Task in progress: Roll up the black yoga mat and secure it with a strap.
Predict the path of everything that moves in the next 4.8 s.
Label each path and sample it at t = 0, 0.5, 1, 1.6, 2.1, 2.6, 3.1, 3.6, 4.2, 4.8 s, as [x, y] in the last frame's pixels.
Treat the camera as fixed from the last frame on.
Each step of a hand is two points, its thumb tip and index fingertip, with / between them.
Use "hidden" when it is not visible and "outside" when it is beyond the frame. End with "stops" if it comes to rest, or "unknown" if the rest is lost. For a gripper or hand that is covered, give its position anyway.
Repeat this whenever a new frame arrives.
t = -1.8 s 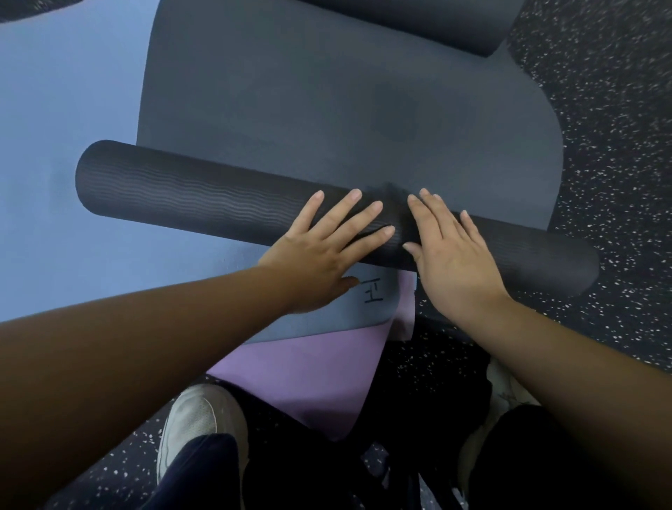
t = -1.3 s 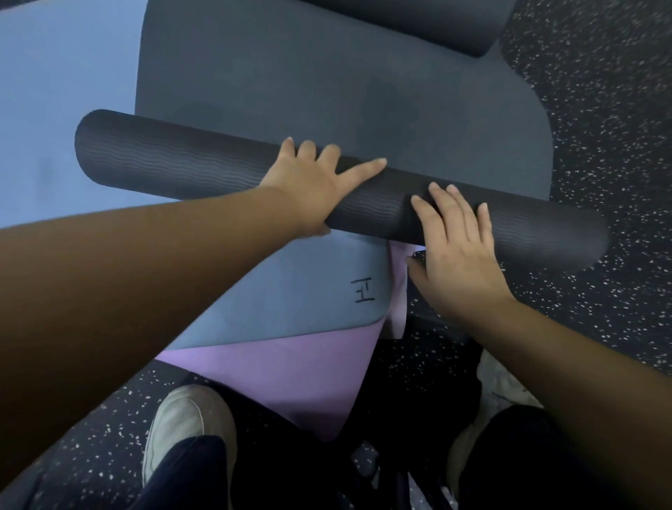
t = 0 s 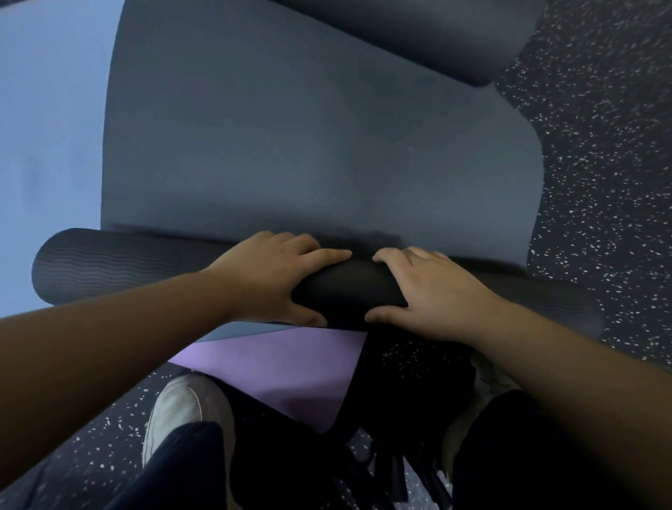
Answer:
black yoga mat: [326, 258] [318, 230] [315, 221] [315, 198] [318, 189] [321, 179] [326, 167] [320, 222] [323, 257] [321, 237]
left hand: [328, 314]/[350, 241] [325, 274]/[342, 240] [328, 253]/[342, 220] [334, 257]/[345, 209] [316, 258]/[342, 196] [319, 240]/[354, 165] [312, 209]/[360, 132] [287, 282]/[339, 214] [326, 338]/[339, 257] [338, 297]/[355, 247]
right hand: [358, 310]/[366, 249] [374, 243]/[393, 213] [368, 289]/[384, 233] [386, 240]/[414, 188] [392, 223]/[411, 182] [384, 239]/[413, 169] [395, 229]/[415, 146] [374, 297]/[385, 210] [372, 348]/[374, 253] [379, 271]/[402, 206]

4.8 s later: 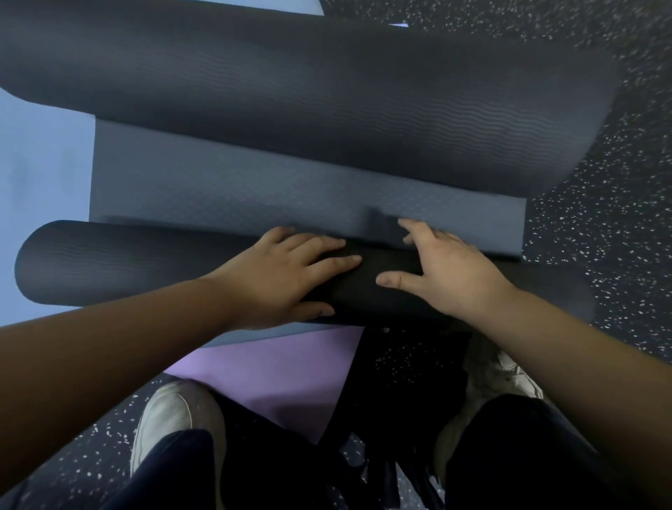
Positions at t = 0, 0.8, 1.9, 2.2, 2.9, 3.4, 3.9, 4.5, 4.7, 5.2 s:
black yoga mat: [315, 242] [305, 221] [308, 201] [310, 178] [304, 176] [308, 169] [308, 166] [310, 270] [312, 266] [309, 244]
left hand: [332, 302]/[348, 252] [340, 264]/[355, 215] [307, 285]/[346, 212] [345, 231]/[358, 157] [310, 255]/[346, 176] [306, 229]/[353, 150] [311, 219]/[356, 143] [285, 338]/[326, 261] [302, 338]/[324, 252] [315, 306]/[308, 228]
right hand: [372, 276]/[396, 212] [368, 325]/[386, 247] [379, 261]/[393, 207] [378, 278]/[390, 216] [379, 274]/[394, 193] [384, 253]/[394, 173] [392, 248]/[401, 172] [388, 364]/[394, 277] [380, 358]/[391, 270] [373, 323]/[391, 248]

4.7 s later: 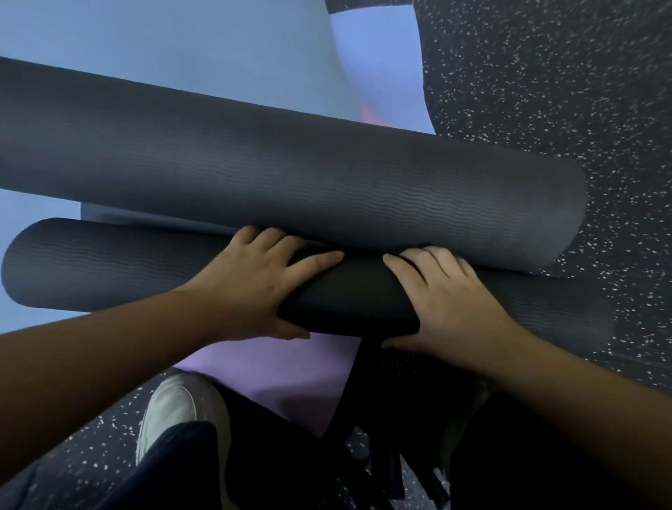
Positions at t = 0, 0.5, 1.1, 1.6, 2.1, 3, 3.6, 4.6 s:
black yoga mat: [315, 258] [313, 235] [300, 197] [304, 184] [304, 166] [317, 208] [328, 270] [350, 243]
left hand: [306, 330]/[328, 243] [319, 298]/[311, 219] [333, 207]/[328, 163] [337, 189]/[318, 150] [352, 192]/[336, 133] [303, 267]/[328, 195] [328, 345]/[332, 258] [353, 221]/[334, 189]
right hand: [385, 350]/[395, 262] [377, 315]/[396, 240] [408, 258]/[412, 244] [407, 272]/[407, 241] [404, 248]/[412, 174] [395, 293]/[412, 210] [404, 368]/[420, 282] [389, 311]/[397, 231]

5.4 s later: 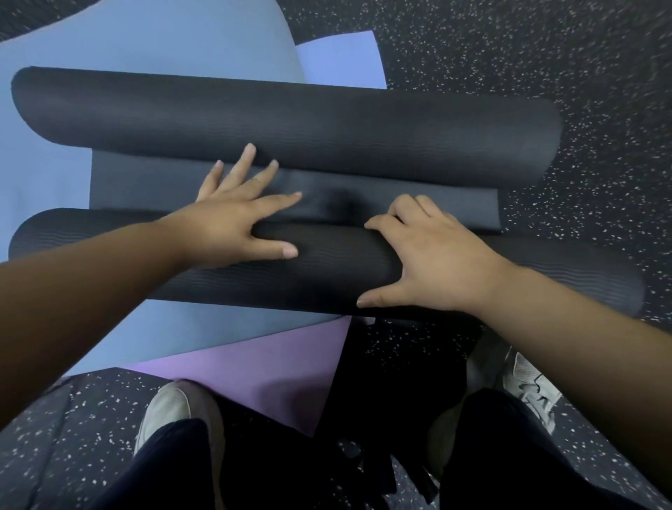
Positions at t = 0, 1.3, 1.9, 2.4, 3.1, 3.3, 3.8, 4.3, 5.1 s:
black yoga mat: [320, 237] [303, 217] [306, 207] [304, 185] [297, 176] [298, 168] [299, 166] [295, 157] [298, 157]
left hand: [296, 252]/[303, 192] [325, 222]/[308, 180] [329, 246]/[313, 172] [330, 190]/[299, 120] [322, 205]/[306, 128] [321, 210]/[307, 129] [316, 202]/[302, 126] [309, 146]/[272, 100] [315, 159]/[316, 82]
right hand: [354, 303]/[363, 222] [385, 304]/[383, 228] [374, 278]/[382, 204] [366, 279]/[371, 203] [378, 245]/[376, 177] [379, 233]/[377, 169] [370, 240]/[374, 169] [367, 261]/[371, 186] [372, 257]/[372, 181]

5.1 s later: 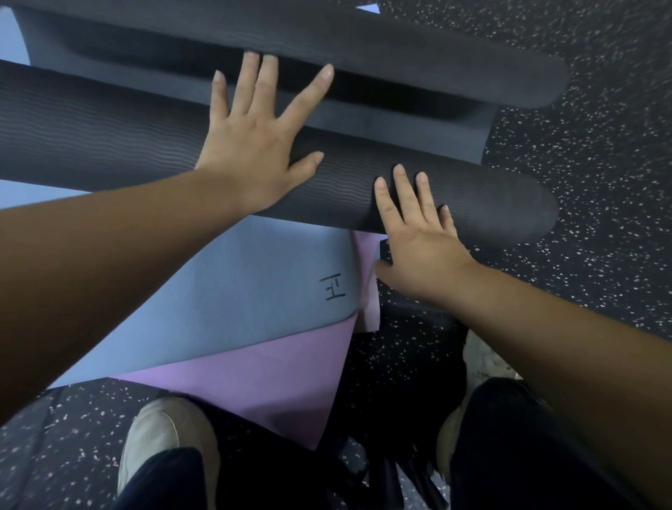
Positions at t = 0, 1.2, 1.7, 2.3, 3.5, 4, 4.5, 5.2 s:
black yoga mat: [299, 147] [288, 138] [286, 145] [292, 134] [297, 144] [294, 133] [293, 134] [292, 140]
left hand: [318, 150]/[320, 60] [311, 155]/[305, 60] [292, 213]/[283, 148] [314, 170]/[294, 69] [324, 158]/[300, 93] [319, 150]/[299, 90] [317, 155]/[299, 97] [290, 182]/[296, 93]
right hand: [380, 259]/[381, 175] [386, 253]/[384, 168] [389, 244]/[382, 162] [388, 251]/[381, 166] [390, 238]/[391, 168] [392, 240]/[405, 170] [395, 237]/[407, 192] [411, 225]/[412, 165]

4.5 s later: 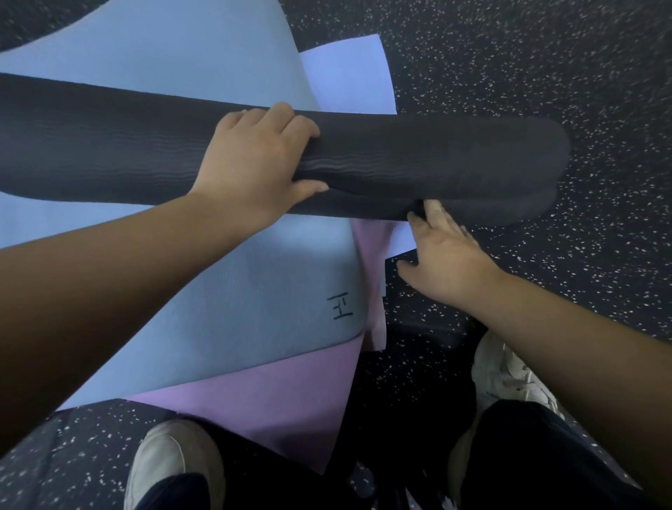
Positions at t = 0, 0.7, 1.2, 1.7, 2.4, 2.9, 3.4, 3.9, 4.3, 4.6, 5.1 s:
black yoga mat: [299, 160] [298, 165] [291, 156] [290, 158] [328, 188] [340, 191] [341, 190] [364, 183] [657, 17] hidden hidden
black strap: hidden hidden hidden hidden hidden [416, 439] [494, 262] [520, 264] outside hidden hidden
left hand: [322, 180]/[305, 126] [296, 205]/[302, 122] [288, 192]/[295, 125] [306, 192]/[302, 123] [379, 231]/[405, 143] [378, 238]/[406, 152] [382, 236]/[400, 141] [393, 218]/[400, 132] [641, 183]/outside unknown
right hand: [400, 257]/[411, 212] [415, 245]/[415, 187] [414, 241]/[414, 187] [417, 254]/[421, 195] [419, 339]/[407, 306] [431, 439]/[402, 418] [464, 293]/[471, 255] [487, 271]/[512, 234] unknown

